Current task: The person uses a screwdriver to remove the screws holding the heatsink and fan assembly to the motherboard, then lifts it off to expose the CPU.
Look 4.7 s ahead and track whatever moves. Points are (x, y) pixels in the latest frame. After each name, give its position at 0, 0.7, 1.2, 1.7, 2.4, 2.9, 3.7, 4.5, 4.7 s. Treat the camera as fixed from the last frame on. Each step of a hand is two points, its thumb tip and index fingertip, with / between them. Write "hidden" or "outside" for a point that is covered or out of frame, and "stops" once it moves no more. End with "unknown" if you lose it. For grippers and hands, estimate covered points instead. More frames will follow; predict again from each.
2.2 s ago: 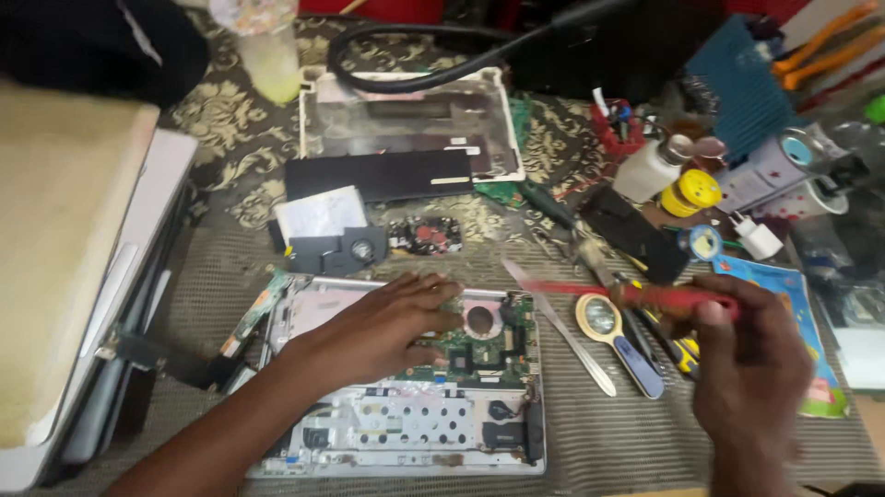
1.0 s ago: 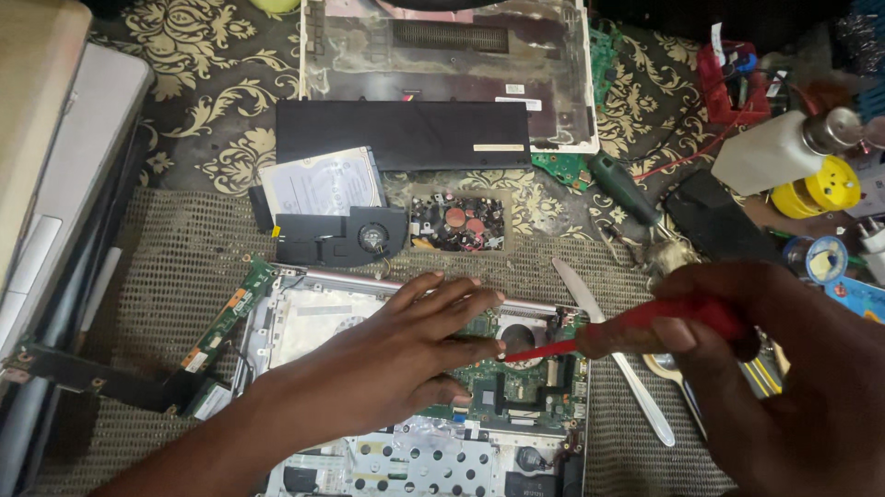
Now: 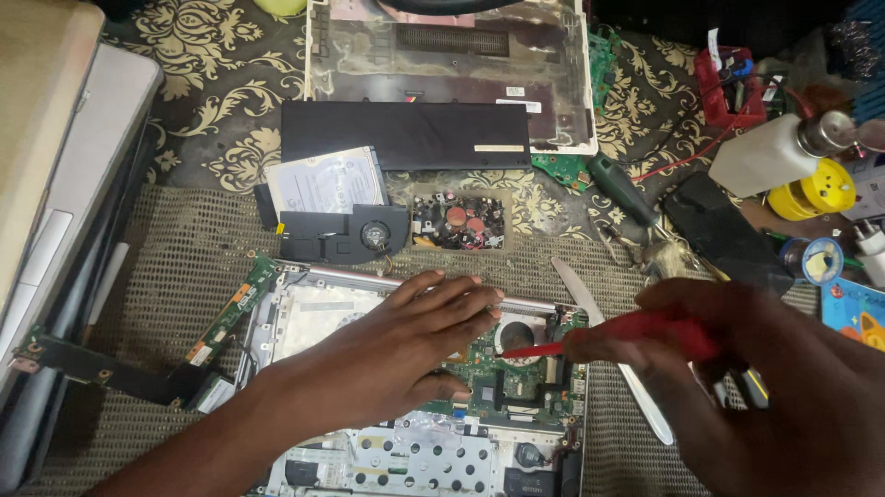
red-handled screwdriver: (608, 337) (586, 367) (604, 379) (598, 389) (600, 385) (603, 369) (604, 356) (603, 360) (606, 363)
left hand: (468, 396)/(498, 317) (465, 396)/(497, 319) (463, 331)/(475, 286) (433, 292)/(410, 309) (415, 287)/(405, 288) (434, 322)/(429, 315) (533, 376)/(523, 368) (520, 377)/(510, 364) (520, 378)/(525, 366)
right hand: (614, 331)/(650, 302) (612, 361)/(577, 308) (564, 384)/(606, 353) (619, 409)/(586, 343) (582, 394)/(599, 346) (614, 374)/(604, 287) (578, 349)/(594, 298) (567, 362)/(587, 294) (579, 357)/(586, 297)

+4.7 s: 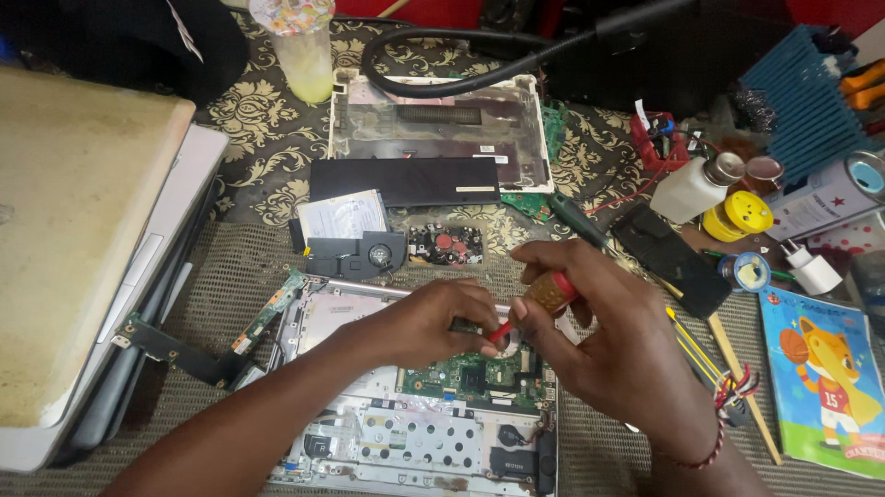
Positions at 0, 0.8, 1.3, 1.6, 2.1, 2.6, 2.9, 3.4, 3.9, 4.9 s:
red-handled screwdriver: (535, 305) (549, 306) (588, 290) (615, 273) (639, 278) (670, 295) (681, 295) (674, 298) (666, 297) (674, 300)
left hand: (496, 358)/(501, 350) (478, 357)/(492, 352) (476, 307)/(476, 319) (447, 244)/(461, 239) (432, 235)/(447, 212) (460, 320)/(443, 322) (432, 320)/(406, 290) (415, 333)/(405, 275) (415, 356)/(413, 298) (492, 410)/(508, 350)
right hand: (518, 304)/(518, 260) (552, 305)/(534, 249) (606, 276)/(616, 219) (647, 258)/(668, 210) (677, 251)/(710, 198) (722, 255)/(753, 213) (748, 264)/(792, 241) (728, 261)/(765, 234) (723, 261)/(752, 234) (731, 265)/(764, 242)

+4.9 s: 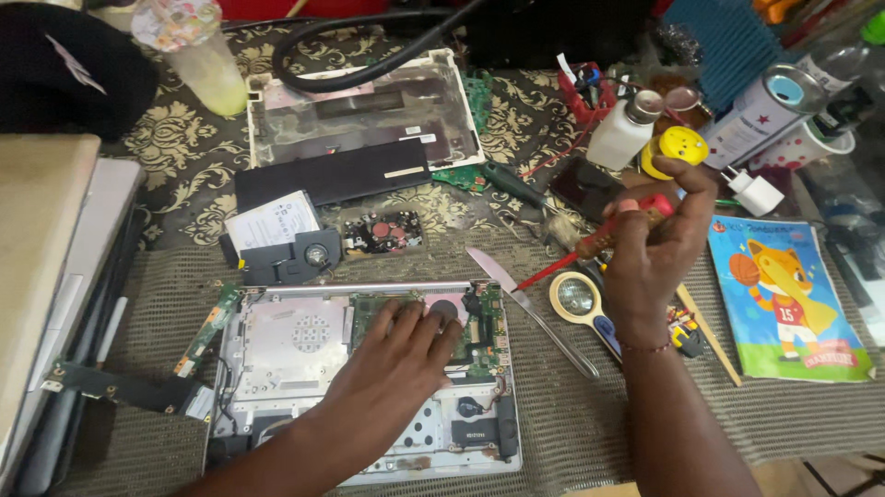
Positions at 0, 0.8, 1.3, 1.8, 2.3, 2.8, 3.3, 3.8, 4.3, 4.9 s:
red-handled screwdriver: (590, 244) (586, 245) (586, 244) (586, 242) (584, 239) (588, 240) (591, 242) (549, 220) (505, 187) (490, 192)
left hand: (447, 386)/(452, 324) (440, 377)/(459, 342) (465, 394)/(461, 313) (460, 374)/(438, 332) (472, 351)/(451, 310) (473, 287)/(473, 295) (471, 302)/(468, 301) (464, 294)/(470, 284) (459, 287)/(466, 281) (463, 290)/(466, 288)
right hand: (636, 199)/(660, 170) (622, 201)/(647, 170) (622, 201)/(647, 170) (622, 200)/(646, 169) (617, 195)/(643, 170) (622, 195)/(649, 159) (625, 194)/(649, 160) (554, 184)/(571, 144) (492, 142)/(481, 119) (482, 144)/(470, 124)

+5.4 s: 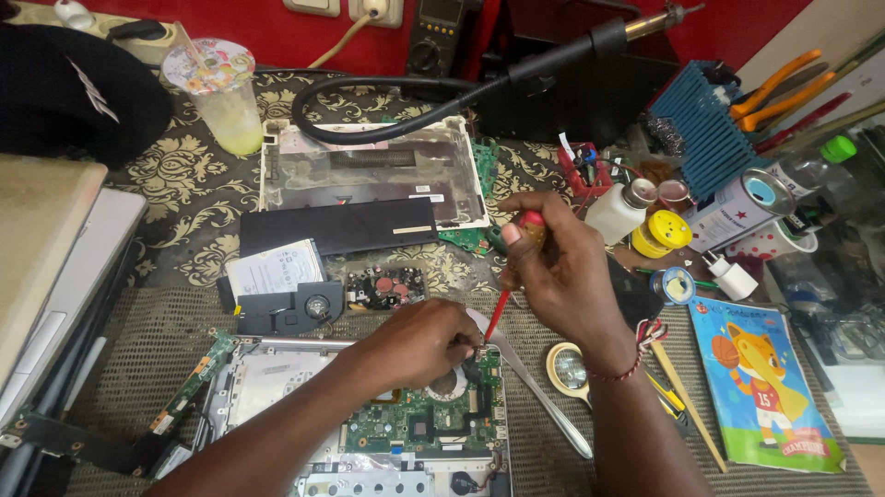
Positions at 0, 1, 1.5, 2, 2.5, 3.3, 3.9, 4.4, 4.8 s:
red-handled screwdriver: (510, 273) (508, 274) (516, 284) (520, 287) (517, 301) (504, 274) stops
left hand: (467, 356)/(470, 357) (467, 352)/(469, 353) (541, 478)/(558, 492) unknown
right hand: (505, 230)/(497, 210) (503, 231)/(497, 214) (489, 248)/(531, 246) (510, 246)/(553, 263) (514, 290)/(501, 229) (505, 247)/(494, 200) (503, 259)/(493, 221) (504, 252)/(500, 213) (504, 252)/(489, 209)

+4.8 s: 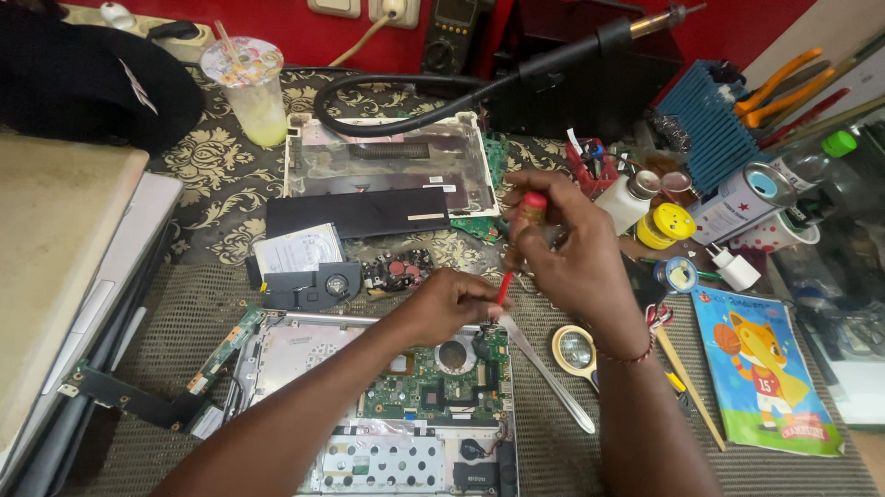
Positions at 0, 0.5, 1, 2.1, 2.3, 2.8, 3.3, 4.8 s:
red-handled screwdriver: (516, 253) (513, 257) (512, 255) (514, 261) (516, 258) (512, 260) (517, 257) (627, 245)
right hand: (515, 228)/(502, 188) (506, 224)/(494, 199) (504, 232)/(496, 189) (510, 237)/(495, 197) (512, 238)/(499, 188) (515, 237)/(502, 193) (518, 241)/(507, 195) (598, 242)/(578, 213)

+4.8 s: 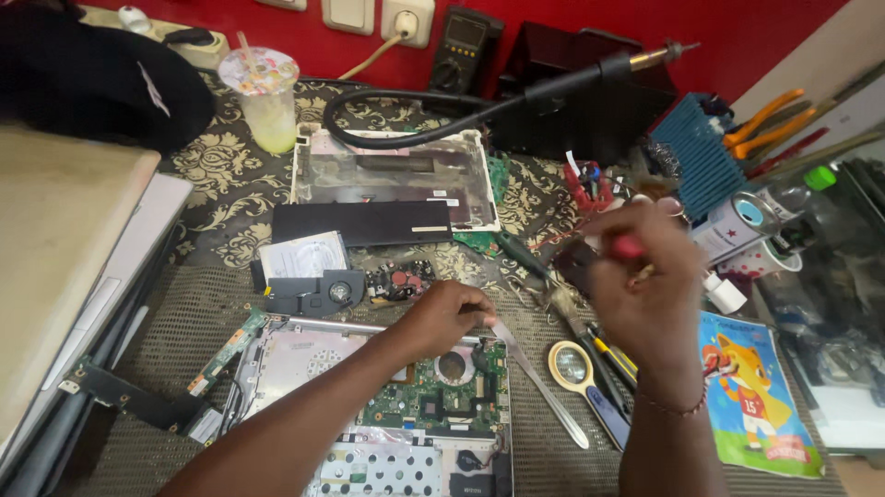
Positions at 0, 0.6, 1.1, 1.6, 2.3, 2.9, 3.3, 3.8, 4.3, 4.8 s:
red-handled screwdriver: (625, 262) (569, 336) (570, 336) (566, 336) (594, 331) (602, 332) (597, 332) (601, 334) (609, 335) (587, 342)
left hand: (492, 320)/(493, 320) (489, 314)/(495, 319) (488, 313)/(495, 318) (488, 312)/(495, 316) (491, 317)/(497, 315) (485, 311)/(493, 307) (458, 286)/(460, 284) (492, 314)/(494, 318) (471, 319)/(476, 315) (419, 441)/(442, 368)
right hand: (597, 259)/(580, 231) (492, 349)/(500, 340) (492, 354)/(499, 349) (489, 352)/(491, 345) (518, 333)/(511, 322) (525, 316)/(519, 304) (524, 315)/(519, 303) (525, 312)/(520, 300) (536, 312)/(530, 300) (540, 326)/(523, 308)

